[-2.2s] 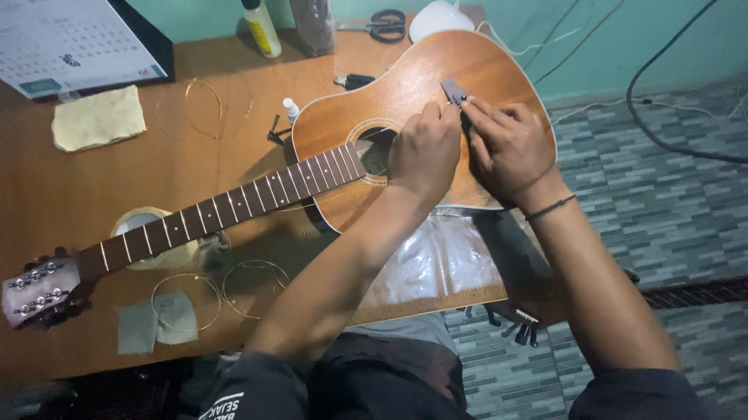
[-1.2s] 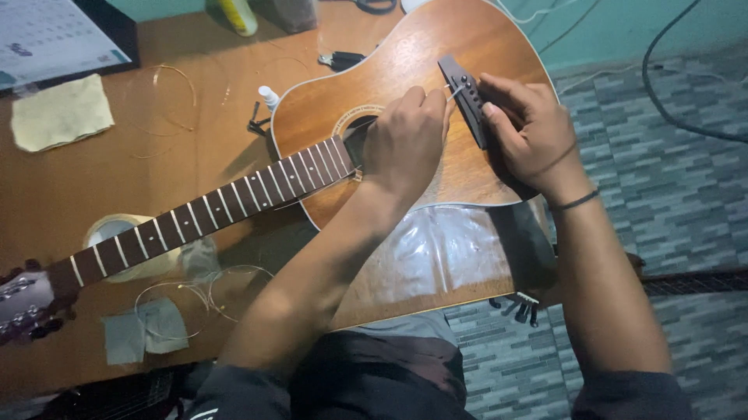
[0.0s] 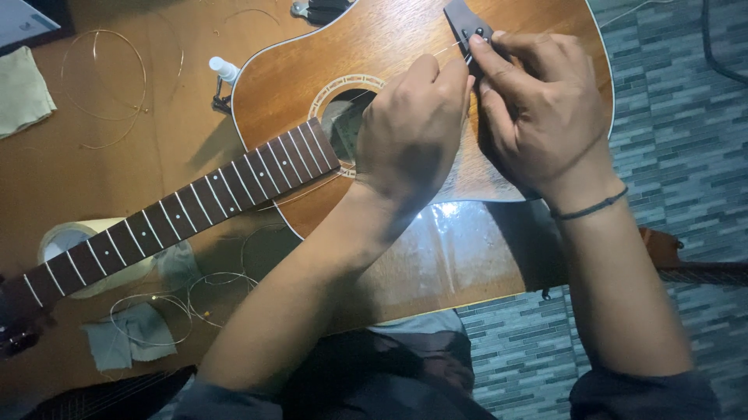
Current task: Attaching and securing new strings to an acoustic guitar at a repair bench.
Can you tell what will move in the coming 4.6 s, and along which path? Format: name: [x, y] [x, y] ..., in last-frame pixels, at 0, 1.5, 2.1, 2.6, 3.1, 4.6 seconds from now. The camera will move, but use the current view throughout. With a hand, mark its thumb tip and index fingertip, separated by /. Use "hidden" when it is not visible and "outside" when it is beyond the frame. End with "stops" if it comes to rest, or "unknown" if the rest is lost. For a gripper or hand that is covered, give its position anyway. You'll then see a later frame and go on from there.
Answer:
left hand: [470, 78]/[449, 96] [458, 75]/[430, 93] [461, 67]/[425, 84] [460, 72]/[430, 91] [456, 76]/[430, 88] [471, 84]/[479, 80]
right hand: [487, 75]/[471, 42] [479, 80]/[473, 42] [482, 85]/[477, 42] [479, 83]/[471, 45] [504, 65]/[510, 13] [480, 74]/[480, 52]

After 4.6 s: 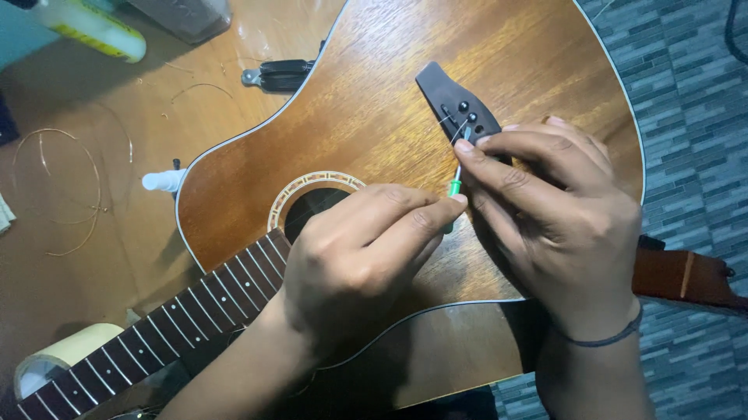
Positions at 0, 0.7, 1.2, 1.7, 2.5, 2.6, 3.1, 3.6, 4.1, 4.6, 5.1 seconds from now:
small green-handled screwdriver: [456, 184] hidden hidden [440, 178] [420, 161] [414, 163] [418, 141] [429, 145] [424, 154] [449, 160] [455, 162]
left hand: [445, 219]/[457, 202] [451, 197]/[455, 193] [427, 200]/[443, 186] [415, 190]/[428, 197] [408, 184]/[404, 164] [400, 177]/[396, 169] [384, 153]/[398, 143] [401, 163]/[416, 148] [398, 182]/[412, 148] [445, 195]/[435, 168] [439, 189]/[446, 171]
right hand: [462, 168]/[458, 149] [471, 169]/[459, 134] [463, 177]/[454, 134] [461, 178]/[451, 133] [461, 173]/[452, 135] [467, 170]/[458, 130] [507, 155]/[524, 99] [479, 170]/[457, 123] [458, 183]/[441, 132] [470, 185]/[454, 134] [470, 184]/[456, 137]

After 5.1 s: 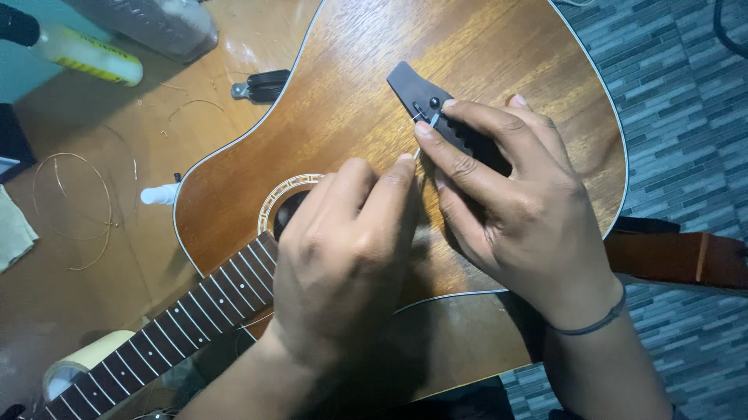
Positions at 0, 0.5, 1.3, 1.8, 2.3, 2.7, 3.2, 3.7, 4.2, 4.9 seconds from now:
small green-handled screwdriver: [416, 156] [414, 154] [421, 153] [419, 157] [420, 150] [419, 150] [320, 176] [138, 243] [176, 221] hidden
black string winder with pin puller: [267, 86] [267, 86] [267, 86] [267, 86] [267, 86] [267, 86] [267, 86] [267, 86] [227, 89] [66, 200]
left hand: [402, 184]/[408, 165] [399, 194]/[404, 177] [405, 187]/[410, 195] [408, 193]/[412, 186] [400, 188]/[408, 188] [407, 184]/[408, 177] [286, 211]/[288, 192] [121, 275]/[123, 268] [158, 258]/[152, 253] outside
right hand: [441, 176]/[419, 131] [434, 176]/[415, 132] [437, 171]/[420, 133] [434, 173]/[414, 133] [438, 173]/[418, 133] [437, 169]/[417, 134] [445, 173]/[422, 112] [355, 147]/[356, 120] [250, 109]/[249, 89] [52, 217]/[40, 200]

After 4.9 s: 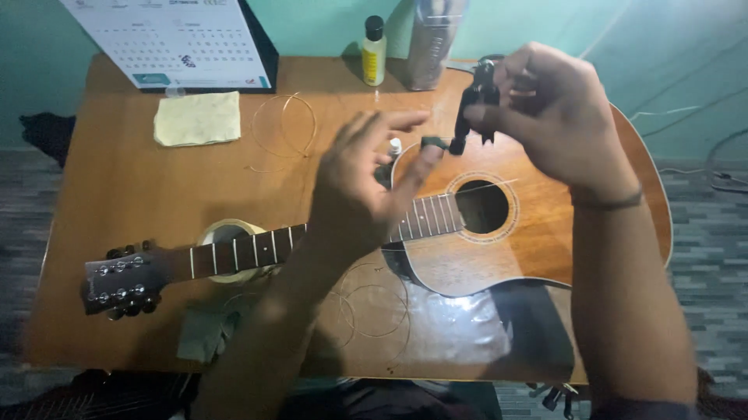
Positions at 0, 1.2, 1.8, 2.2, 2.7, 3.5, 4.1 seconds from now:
black string winder with pin puller: [475, 107] [610, 216] [582, 211] [597, 220] [563, 195] [520, 162] [531, 170]
left hand: [431, 158]/[424, 130] [618, 208]/[600, 231] [634, 226]/[610, 214] [617, 213]/[586, 225] [613, 140]/[597, 131] [552, 173]/[538, 185] [561, 179]/[552, 191]
right hand: [467, 110]/[505, 99] [606, 224]/[616, 206] [611, 227]/[619, 200] [595, 231]/[613, 214] [664, 167]/[664, 172] [618, 181]/[615, 172] [622, 185]/[607, 167]

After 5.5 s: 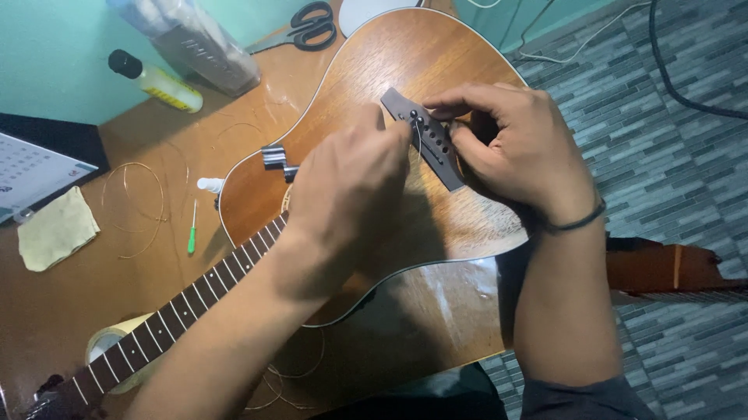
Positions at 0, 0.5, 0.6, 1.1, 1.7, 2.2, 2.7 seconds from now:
black string winder with pin puller: [339, 154] [344, 162] [345, 161] [355, 162] [358, 170] [374, 182] [357, 179]
left hand: [388, 152]/[386, 157] [393, 166]/[390, 172] [396, 167]/[392, 173] [411, 159]/[406, 175] [406, 169]/[410, 177] [421, 142]/[424, 178] [406, 178]/[410, 179]
right hand: [460, 126]/[428, 109] [465, 125]/[429, 104] [465, 126]/[429, 104] [470, 127]/[430, 101] [475, 129]/[434, 100] stops

